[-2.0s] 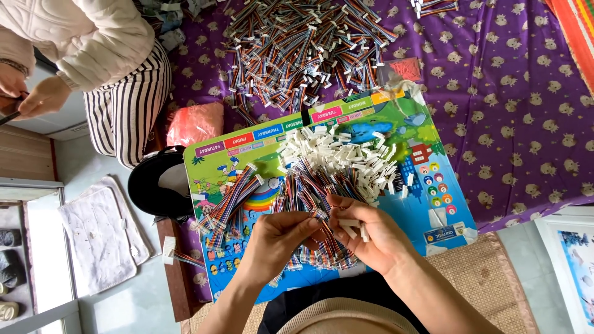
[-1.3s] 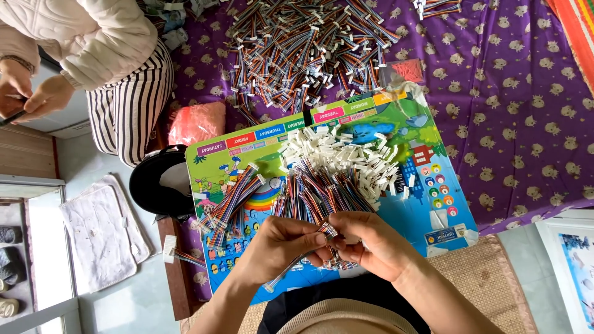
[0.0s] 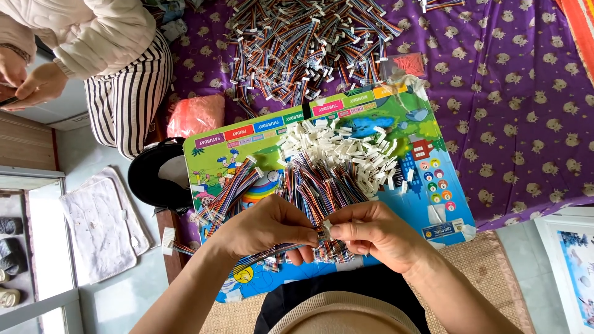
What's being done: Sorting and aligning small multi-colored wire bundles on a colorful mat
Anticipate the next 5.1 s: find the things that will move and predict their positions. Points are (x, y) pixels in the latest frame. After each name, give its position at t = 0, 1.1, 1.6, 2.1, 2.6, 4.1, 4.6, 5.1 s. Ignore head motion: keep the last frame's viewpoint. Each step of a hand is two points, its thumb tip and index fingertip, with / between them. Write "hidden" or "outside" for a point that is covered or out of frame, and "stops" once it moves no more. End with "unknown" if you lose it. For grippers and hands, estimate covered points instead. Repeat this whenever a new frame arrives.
multi-colored wire ribbon: (269, 252) (274, 251) (273, 248) (281, 241) (279, 241) (240, 189) stops
multi-colored wire ribbon: hidden hidden hidden hidden hidden (362, 201) (341, 188) (328, 201)
small white plastic connector: (327, 227) (322, 233) (319, 230) (318, 222) (316, 222) (248, 155) stops
left hand: (319, 239)/(314, 252) (318, 243)/(314, 256) (312, 237)/(305, 258) (312, 231)/(298, 245) (312, 231)/(300, 244) (357, 220)/(371, 215) (351, 230)/(350, 242) (320, 185)/(330, 191)
right hand: (333, 231)/(326, 224) (322, 241)/(321, 234) (318, 239)/(319, 236) (321, 229)/(318, 221) (321, 231)/(318, 223) (380, 221)/(376, 228) (348, 231)/(341, 239) (343, 239)/(367, 254)

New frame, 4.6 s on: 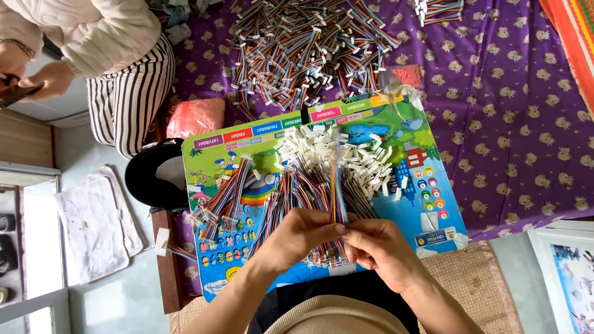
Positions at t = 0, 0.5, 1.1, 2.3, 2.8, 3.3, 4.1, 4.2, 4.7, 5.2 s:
multi-colored wire ribbon: (338, 190) (324, 202) (313, 245) (307, 252) (305, 253) (307, 255) (302, 253) (301, 253) (301, 255) (292, 247)
left hand: (346, 231)/(345, 243) (317, 185)/(327, 192) (333, 210)/(329, 233) (328, 222)/(323, 240) (327, 227)/(329, 239) (324, 229)/(329, 236) (320, 224)/(325, 234) (321, 224)/(323, 236) (319, 223)/(324, 236) (319, 216)/(322, 230)
right hand: (344, 233)/(337, 240) (338, 240)/(361, 256) (339, 201)/(324, 197) (334, 210)/(323, 208) (325, 209)/(321, 208) (319, 210)/(315, 213) (328, 210)/(324, 211) (327, 211)/(324, 212) (328, 205)/(329, 218) (319, 203)/(317, 206)

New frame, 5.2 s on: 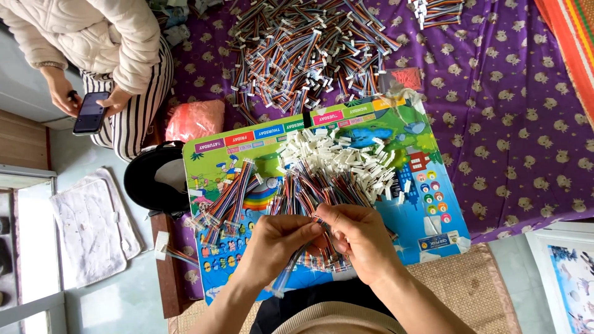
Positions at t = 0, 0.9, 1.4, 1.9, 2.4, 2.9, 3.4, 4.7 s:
multi-colored wire ribbon: (294, 259) (280, 264) (274, 269) (271, 264) (272, 264) (272, 265) (278, 261) (272, 272)
left hand: (322, 228)/(325, 242) (322, 259)/(329, 263) (318, 260)/(319, 266) (316, 254)/(313, 265) (316, 257)/(312, 266) (316, 259)/(314, 267) (317, 244)/(321, 251) (315, 261)/(314, 271)
right hand: (321, 213)/(320, 217) (324, 247)/(312, 246) (335, 248)/(325, 241) (329, 249)/(321, 241) (330, 253)/(324, 243) (334, 243)/(330, 234) (329, 236)/(323, 235) (332, 249)/(324, 243)

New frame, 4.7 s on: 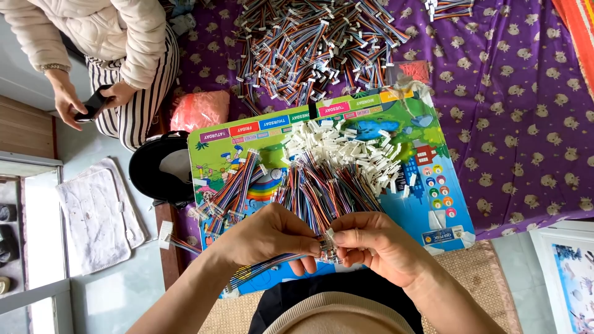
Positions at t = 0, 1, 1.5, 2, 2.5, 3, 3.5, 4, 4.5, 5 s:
multi-colored wire ribbon: (276, 261) (277, 259) (277, 256) (278, 253) (278, 247) (284, 228) (281, 232) (229, 188) (241, 176) (240, 180)
multi-colored wire ribbon: hidden hidden hidden hidden hidden hidden hidden hidden (377, 202) (347, 209)
handful of white plastic connectors: hidden (359, 234) (360, 236) (356, 238) (353, 238) hidden hidden hidden hidden (373, 256)
small white plastic connector: (330, 236) (331, 240) (330, 239) (326, 239) (326, 237) (336, 223) (333, 230) (287, 177) (262, 148) (261, 152)
left hand: (320, 251)/(318, 261) (321, 254)/(320, 261) (321, 251)/(316, 260) (320, 249)/(315, 259) (316, 243)/(307, 263) (324, 232)/(317, 228) (322, 236)/(320, 230) (267, 204)/(268, 202) (257, 189)/(257, 177) (355, 228)/(373, 226)
right hand: (336, 240)/(328, 234) (335, 242)/(327, 237) (331, 245)/(327, 240) (323, 249)/(321, 241) (322, 244)/(320, 241) (335, 226)/(333, 223) (333, 233)/(330, 224) (357, 217)/(355, 221) (396, 226)/(400, 221) (372, 238)/(368, 243)

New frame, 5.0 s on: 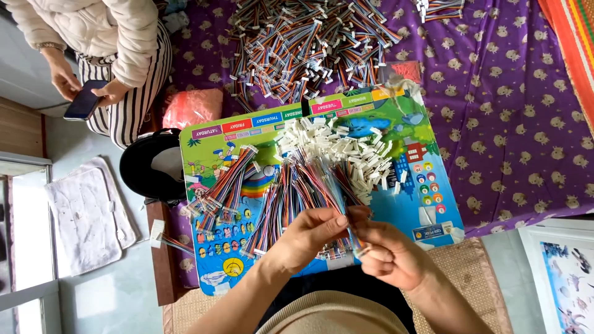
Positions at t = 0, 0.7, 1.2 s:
multi-colored wire ribbon: (338, 204) (327, 175) (312, 189)
left hand: (346, 222)/(363, 221) (337, 218)/(350, 224) (317, 187)/(315, 204)
right hand: (363, 233)/(359, 238) (336, 232)/(332, 235) (328, 237)/(342, 248)

